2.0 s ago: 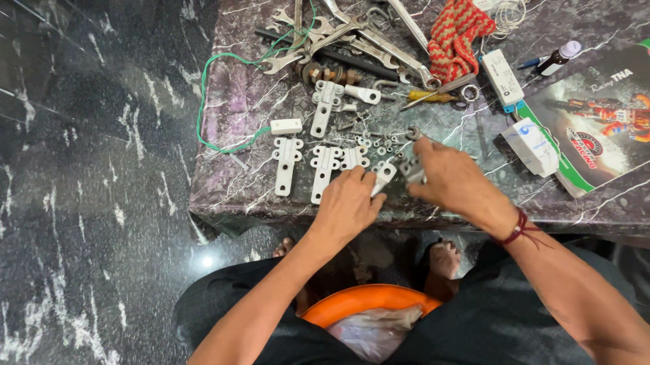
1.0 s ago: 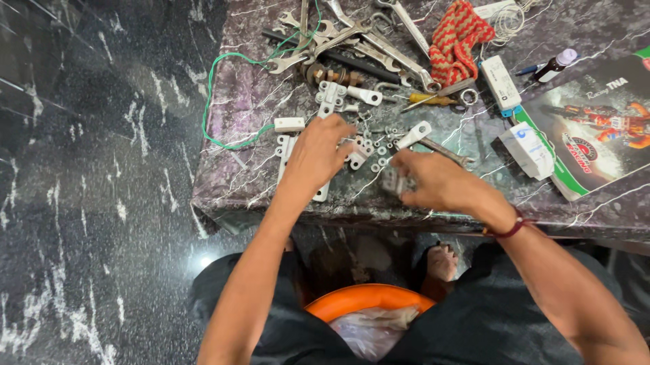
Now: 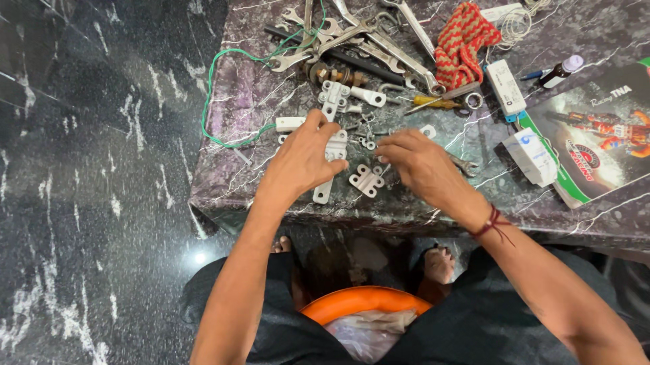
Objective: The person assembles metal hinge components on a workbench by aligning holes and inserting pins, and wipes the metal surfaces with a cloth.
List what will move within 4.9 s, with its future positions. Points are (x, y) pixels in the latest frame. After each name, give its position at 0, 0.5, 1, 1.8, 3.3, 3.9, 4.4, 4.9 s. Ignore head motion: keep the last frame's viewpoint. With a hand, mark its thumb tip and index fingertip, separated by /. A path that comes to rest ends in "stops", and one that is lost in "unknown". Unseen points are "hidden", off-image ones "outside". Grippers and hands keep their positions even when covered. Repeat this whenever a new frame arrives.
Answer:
long metal hinge plate: (331, 103) (331, 103) (331, 103) (331, 103) (331, 103) (324, 90) (375, 153) (375, 143)
small four-hole metal clamp plate: (367, 180) (367, 180) (367, 180) (383, 170) (397, 149) stops
small four-hole metal clamp plate: (336, 145) (346, 147) (373, 135) (370, 139) (370, 139) (370, 139) hidden hidden
small four-hole metal clamp plate: (334, 95) (334, 95) (334, 95) (334, 95) (334, 95) (327, 84) (377, 135) (381, 132)
left hand: (344, 165)/(337, 128) (349, 168)/(343, 130) (382, 156)/(368, 126) (379, 191)/(367, 167) (352, 145)/(343, 115) (323, 111)/(318, 91) (373, 155)/(380, 134) (374, 154)/(363, 116)
right hand: (391, 164)/(378, 150) (379, 147)/(375, 136) (412, 118)/(402, 110) (420, 152)/(425, 149) (386, 168)/(392, 144) (401, 142)/(400, 127) (397, 139)/(384, 133) (397, 138)/(392, 139)

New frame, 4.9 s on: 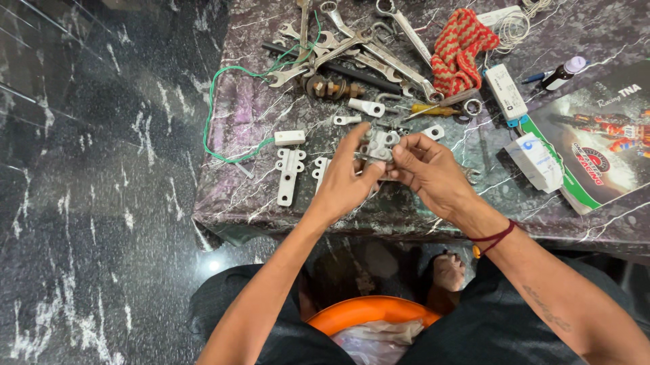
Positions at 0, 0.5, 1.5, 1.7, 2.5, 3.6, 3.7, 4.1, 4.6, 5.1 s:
left hand: (379, 164)/(367, 127) (371, 146)/(376, 131) (370, 147)/(377, 134) (371, 148)/(378, 135) (370, 147)/(375, 134) (369, 149)/(372, 134) (373, 154)/(375, 136) (371, 154)/(373, 141) (369, 155)/(372, 145) (366, 152)/(370, 144)
right hand: (401, 148)/(397, 149) (389, 156)/(392, 147) (385, 161)/(394, 145) (392, 164)/(390, 155) (391, 162)/(399, 141) (393, 150)/(388, 157) (399, 143)/(390, 166) (394, 154)/(389, 158) (395, 150)/(391, 162) (392, 165)/(397, 152)

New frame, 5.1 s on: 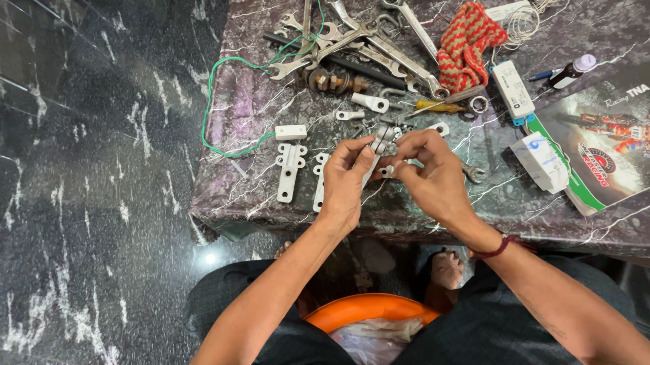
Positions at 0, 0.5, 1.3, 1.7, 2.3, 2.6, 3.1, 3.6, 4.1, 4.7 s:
long metal hinge plate: (376, 153) (378, 155) (380, 153) (380, 151) (382, 148) (381, 150) (393, 147) (368, 151) (369, 153) (372, 146)
small four-hole metal clamp plate: (387, 141) (389, 142) (390, 141) (390, 142) (390, 141) (390, 141) (401, 140) (380, 134) stops
left hand: (371, 149)/(375, 141) (374, 152)/(376, 147) (376, 151)/(379, 144) (376, 151)/(377, 147) (378, 153)/(379, 146) (375, 152)/(377, 145) (387, 162)/(391, 150) (353, 136)/(365, 133) (352, 138)/(364, 141) (379, 150)/(375, 133)
right hand: (398, 163)/(403, 150) (392, 161)/(396, 151) (399, 160)/(403, 146) (401, 151)/(395, 156) (403, 147)/(393, 159) (398, 159)/(396, 152) (410, 150)/(400, 153) (413, 152)/(402, 151) (415, 152)/(403, 143) (398, 153)/(397, 141)

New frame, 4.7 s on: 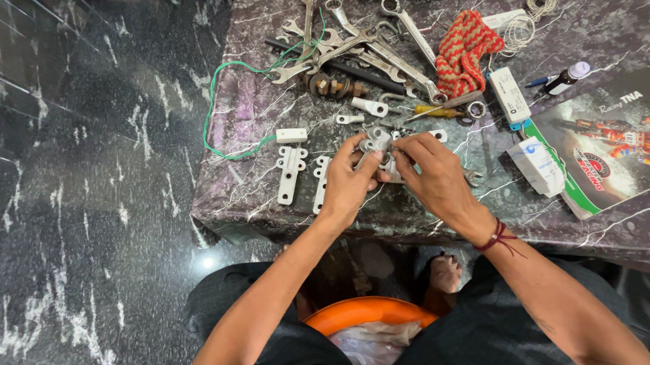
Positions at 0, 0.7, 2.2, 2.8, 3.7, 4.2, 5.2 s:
right hand: (397, 157)/(396, 145) (396, 165)/(397, 155) (391, 157)/(397, 150) (393, 162)/(403, 146) (394, 158)/(408, 141) (398, 157)/(404, 152) (405, 147)/(398, 155)

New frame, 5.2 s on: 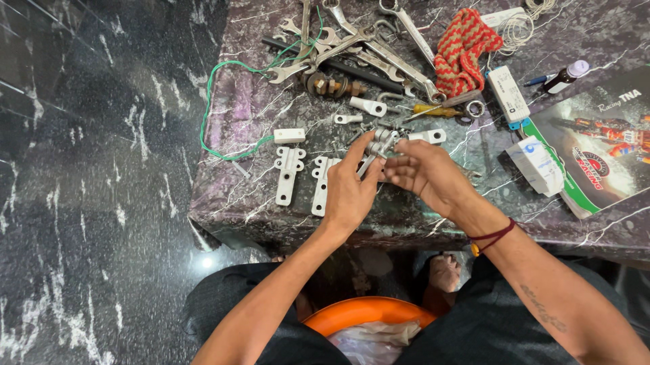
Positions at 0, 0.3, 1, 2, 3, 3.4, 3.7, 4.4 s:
long metal hinge plate: (372, 153) (372, 152) (371, 152) (372, 151) (372, 153) (370, 152) (369, 152) (395, 157)
small four-hole metal clamp plate: (385, 142) (385, 142) (385, 141) (385, 141) (385, 142) (382, 140) (380, 140) (405, 156)
left hand: (378, 160)/(371, 132) (377, 161)/(370, 133) (378, 160)/(371, 130) (377, 159)/(370, 130) (379, 159)/(371, 132) (376, 161)/(367, 131) (376, 161)/(368, 131) (391, 178)/(402, 149)
right hand: (404, 143)/(397, 152) (398, 149)/(394, 155) (399, 149)/(395, 155) (399, 145)/(394, 149) (396, 157)/(396, 154) (398, 149)/(394, 149) (395, 159)/(400, 151) (408, 148)/(403, 149)

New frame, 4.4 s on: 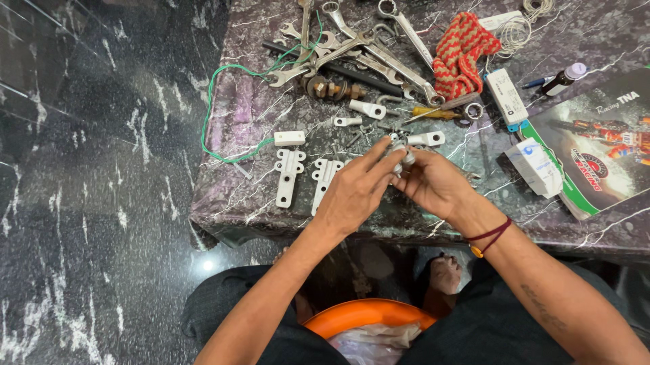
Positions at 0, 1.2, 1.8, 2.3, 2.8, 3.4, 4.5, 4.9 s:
long metal hinge plate: (394, 158) (385, 168) (392, 166) (383, 159) (336, 139) (374, 172) (357, 166) (347, 153)
small four-hole metal clamp plate: (403, 157) (401, 161) (408, 159) (401, 151) (411, 137) (397, 136) (406, 137) (443, 109)
left hand: (390, 180)/(401, 150) (378, 149)/(392, 145) (388, 148)/(400, 139) (373, 138)/(390, 133) (328, 125)/(336, 125) (368, 163)/(368, 162) (350, 152)/(357, 150) (342, 140)/(341, 140)
right hand: (407, 149)/(402, 150) (410, 140)/(391, 149) (406, 140)/(396, 154) (407, 130)/(385, 143) (406, 127)/(402, 130) (398, 147)/(401, 136) (415, 132)/(412, 133) (458, 94)/(432, 99)

